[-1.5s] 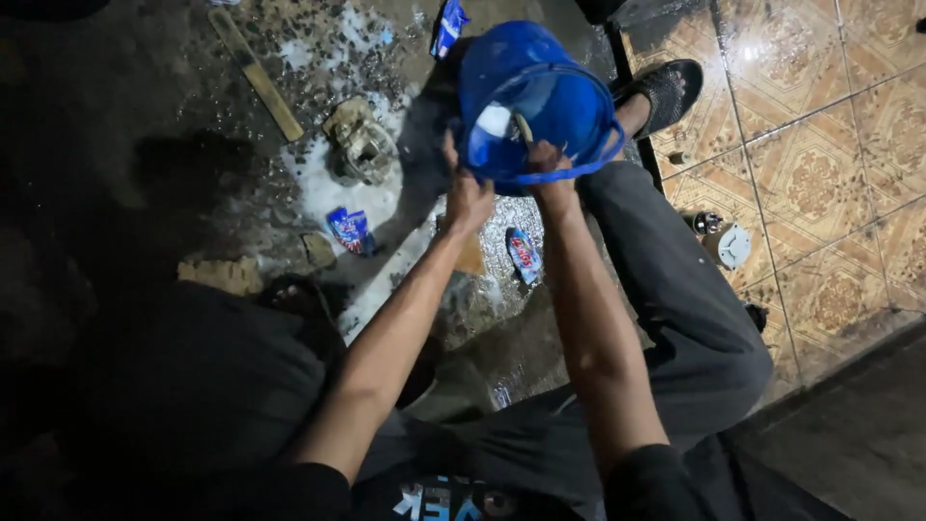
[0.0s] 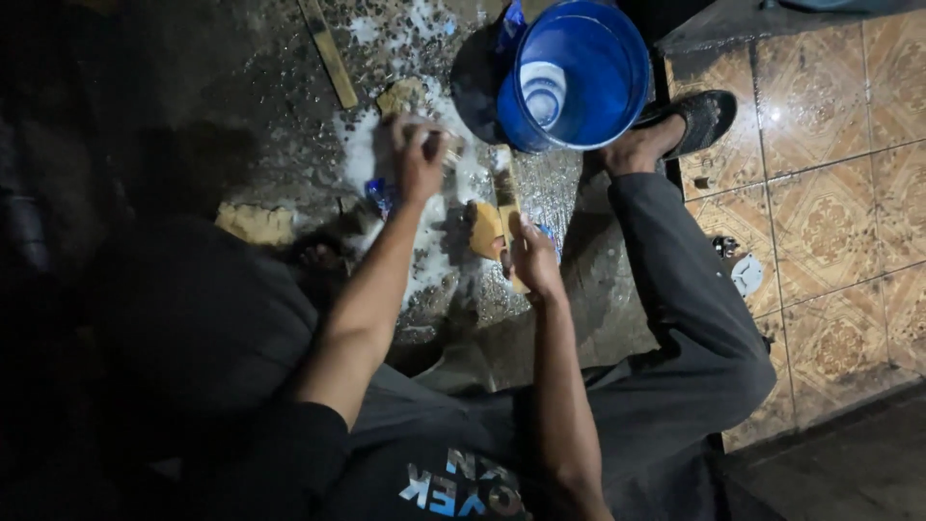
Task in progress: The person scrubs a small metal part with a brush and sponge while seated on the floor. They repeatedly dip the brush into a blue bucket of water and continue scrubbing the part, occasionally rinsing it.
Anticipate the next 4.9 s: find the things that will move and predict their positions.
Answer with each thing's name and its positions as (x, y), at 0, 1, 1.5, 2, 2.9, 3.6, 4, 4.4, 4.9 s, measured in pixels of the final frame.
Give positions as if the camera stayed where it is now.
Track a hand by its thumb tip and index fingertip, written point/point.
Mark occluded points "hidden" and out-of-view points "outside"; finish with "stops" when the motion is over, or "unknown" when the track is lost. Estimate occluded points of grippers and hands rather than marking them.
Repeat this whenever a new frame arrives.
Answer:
pale yellow wooden brush: (508, 217) (484, 203) (468, 179) (477, 139) (485, 191) (464, 154) (496, 177) stops
darker wooden brush: (327, 46) (327, 46) (327, 46) (327, 46) (327, 46) (327, 46) (314, 27) (388, 74) (456, 147)
silver metal part: (428, 142) (432, 148) (431, 150) (437, 152) (454, 165) (427, 161) (435, 168) (441, 173) (434, 155)
left hand: (444, 132)/(434, 127) (445, 136)/(419, 136) (443, 139)/(424, 135) (450, 144)/(426, 139) (469, 146)/(437, 118) (431, 167)/(433, 168) (390, 115)/(368, 102) (452, 182)/(428, 160) (437, 159)/(428, 154)
right hand: (525, 218)/(506, 220) (473, 229)/(485, 211) (461, 205)/(474, 192) (473, 166)/(481, 151) (473, 213)/(488, 200) (448, 133)/(447, 125) (355, 69)/(360, 74) (408, 86)/(391, 78) (454, 182)/(457, 177)

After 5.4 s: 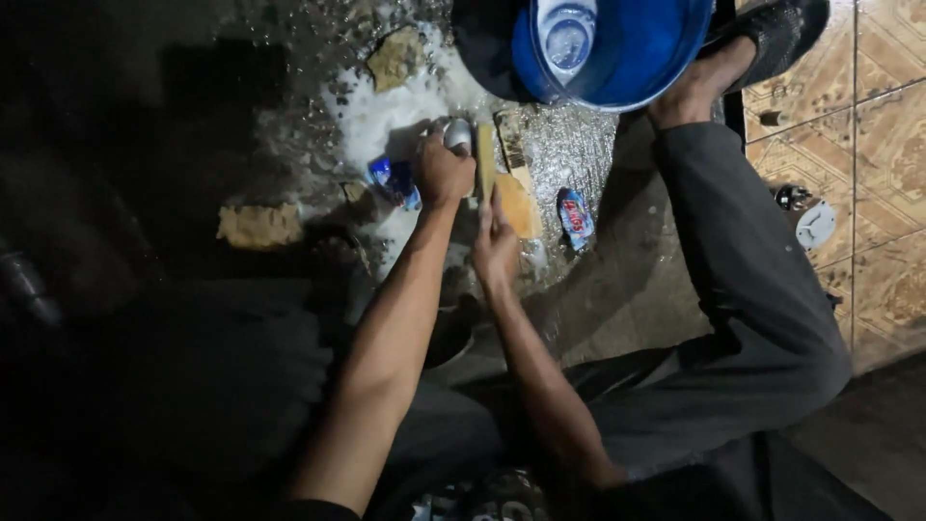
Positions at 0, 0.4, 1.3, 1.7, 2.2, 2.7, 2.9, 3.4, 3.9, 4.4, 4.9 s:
darker wooden brush: (485, 166) (505, 138) (501, 133) (497, 143) (509, 148) (513, 152) (534, 164) (475, 142) (455, 142) (512, 156) (473, 154)
silver metal part: (456, 137) (455, 138) (455, 139) (456, 136) (477, 145) (490, 143) (496, 156) (415, 134) (420, 131) (425, 126) (418, 121)
left hand: (463, 143)/(447, 129) (454, 146)/(449, 139) (459, 134)/(439, 120) (467, 147)/(453, 134) (458, 142)/(469, 143) (501, 146)/(504, 151) (488, 148)/(484, 147) (413, 140)/(396, 139) (413, 131)/(400, 134) (422, 131)/(404, 125) (418, 131)/(398, 117)
right hand: (484, 208)/(492, 187) (502, 170)/(497, 176) (506, 173)/(516, 151) (498, 180)/(503, 161) (507, 193)/(517, 168) (507, 191)/(508, 189) (518, 197)/(532, 188) (481, 180)/(485, 153) (474, 173)/(467, 164) (518, 167)/(494, 169) (534, 188)/(546, 156)

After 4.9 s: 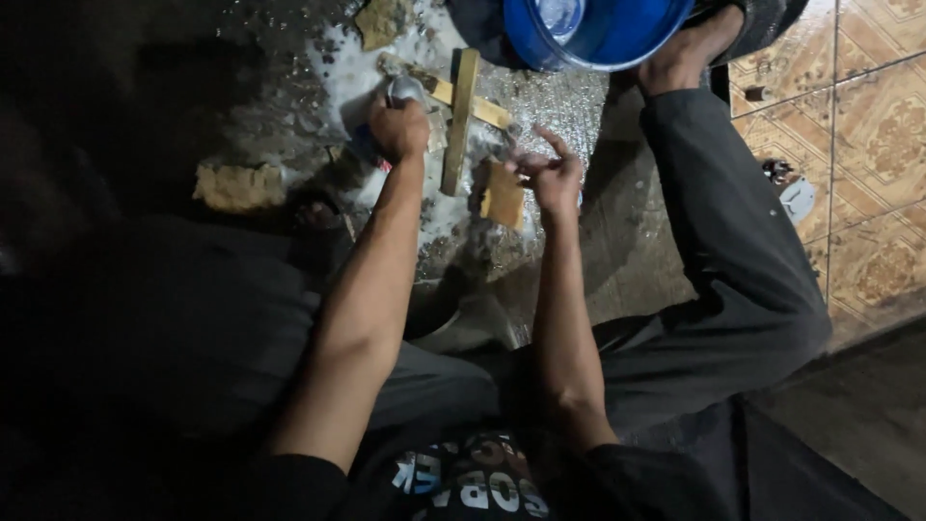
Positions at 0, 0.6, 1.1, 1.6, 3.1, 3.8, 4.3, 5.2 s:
darker wooden brush: (460, 122) (461, 105) (497, 113) (451, 105) (455, 105) (430, 111) (452, 118) (448, 118)
silver metal part: (405, 93) (402, 92) (407, 99) (411, 100) (403, 114) (390, 112) (396, 119) (398, 116)
left hand: (405, 103)/(384, 89) (399, 100)/(381, 90) (395, 101)/(382, 92) (411, 100)/(394, 86) (390, 110)/(377, 101) (385, 106)/(378, 114) (382, 105)/(385, 115) (406, 124)/(387, 125)
right hand: (521, 158)/(534, 126) (452, 152)/(460, 152) (500, 167)/(500, 139) (453, 151)/(450, 177) (448, 150)/(449, 154) (437, 164)/(432, 193) (456, 174)/(455, 159) (455, 172)/(451, 212)

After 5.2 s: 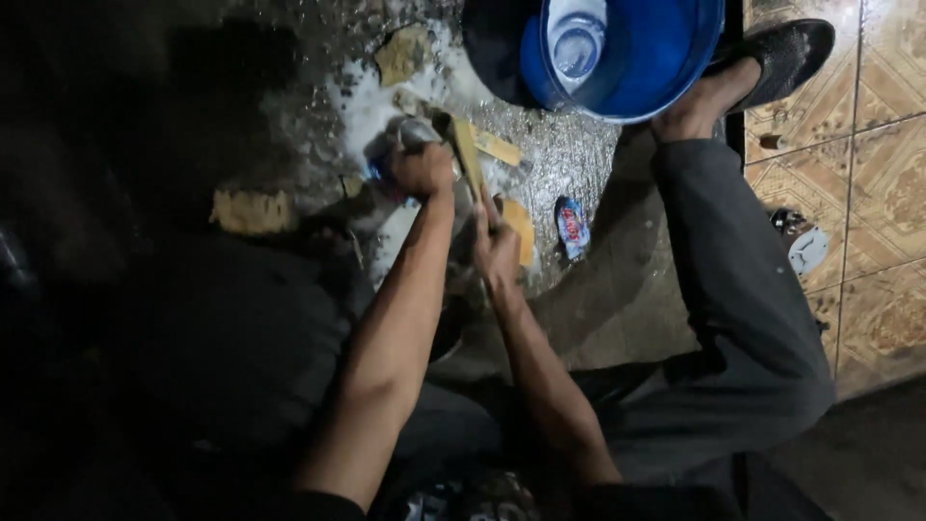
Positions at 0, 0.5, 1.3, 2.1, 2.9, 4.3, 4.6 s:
darker wooden brush: (469, 164) (495, 139) (473, 144) (454, 200) (454, 200) (454, 200) (444, 223)
silver metal part: (417, 136) (413, 123) (410, 128) (440, 123) (438, 126) (409, 132) (407, 120)
orange-yellow sponge: (517, 232) (517, 232) (517, 232) (516, 235) (468, 196) (463, 190) (501, 150)
left hand: (424, 144)/(406, 144) (424, 109)/(412, 115) (407, 122)/(399, 126) (439, 115)/(435, 112) (427, 118)/(428, 114) (430, 134)/(397, 116) (428, 115)/(394, 103)
right hand: (472, 202)/(465, 240) (451, 199)/(437, 223) (469, 185)/(473, 192) (513, 227)/(514, 215) (459, 206)/(459, 192) (476, 171)/(470, 163) (459, 215)/(479, 198)

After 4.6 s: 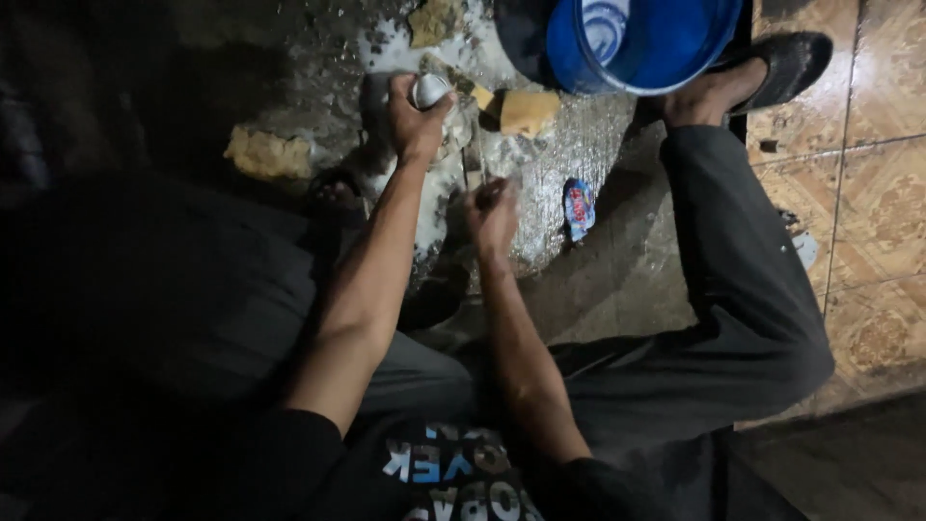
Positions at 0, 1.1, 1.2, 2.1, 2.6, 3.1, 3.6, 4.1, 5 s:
darker wooden brush: (473, 166) (482, 30) (481, 23) (438, 11) (453, 24) outside (515, 100) (556, 146) (540, 101)
silver metal part: (431, 97) (392, 41) (393, 33) (382, 80) (388, 91) (386, 70) (436, 73) (457, 120) (469, 117)
left hand: (452, 95)/(420, 80) (400, 16)/(426, 50) (400, 13)/(430, 49) (397, 81)/(381, 58) (410, 60)/(383, 59) (395, 39)/(408, 55) (455, 75)/(428, 64) (470, 119)/(441, 112) (479, 117)/(472, 97)
right hand: (473, 191)/(494, 177) (461, 115)/(462, 104) (459, 126)/(466, 111) (460, 107)/(462, 105) (466, 109)/(461, 113) (457, 103)/(456, 104) (504, 162)/(518, 151) (524, 175)/(521, 171) (508, 162)/(492, 187)

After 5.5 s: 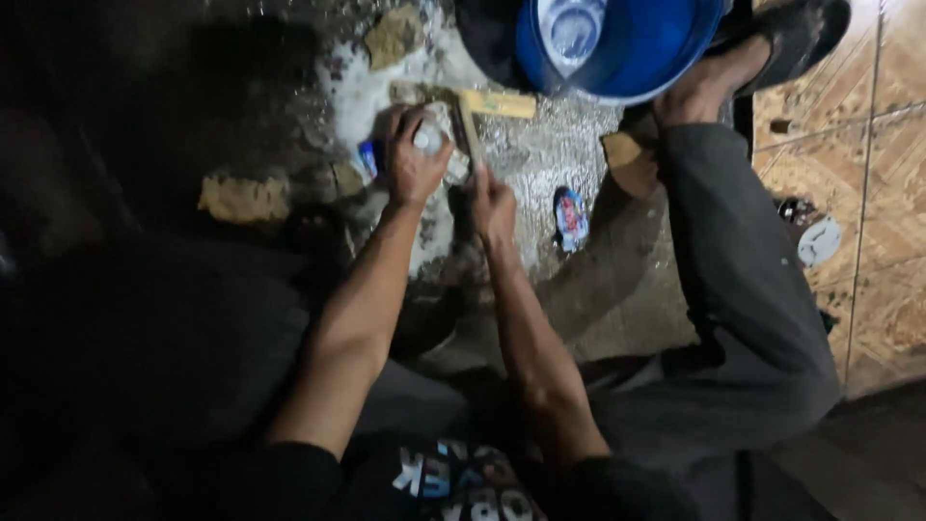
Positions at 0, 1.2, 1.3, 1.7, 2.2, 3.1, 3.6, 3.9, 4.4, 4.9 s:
darker wooden brush: (470, 140) (494, 168) (495, 163) (491, 161) (499, 135) (500, 128) (504, 116) (505, 141) (521, 130) (521, 121)
silver metal part: (430, 137) (454, 113) (460, 110) (456, 109) stops
left hand: (446, 124)/(433, 106) (470, 100)/(448, 89) (472, 102)/(452, 88) (471, 104)/(452, 95) (469, 97)/(448, 87) (464, 101)/(448, 94) (466, 100)/(447, 97) (467, 97)/(447, 89) stops
right hand: (480, 169)/(471, 176) (487, 208)/(502, 188) (489, 201)/(502, 182) (488, 200)/(502, 183) (500, 172)/(499, 166) (492, 167)/(495, 154) (494, 161)/(509, 146) (493, 176)/(508, 159) (505, 166)/(520, 152) (500, 162)/(505, 157)

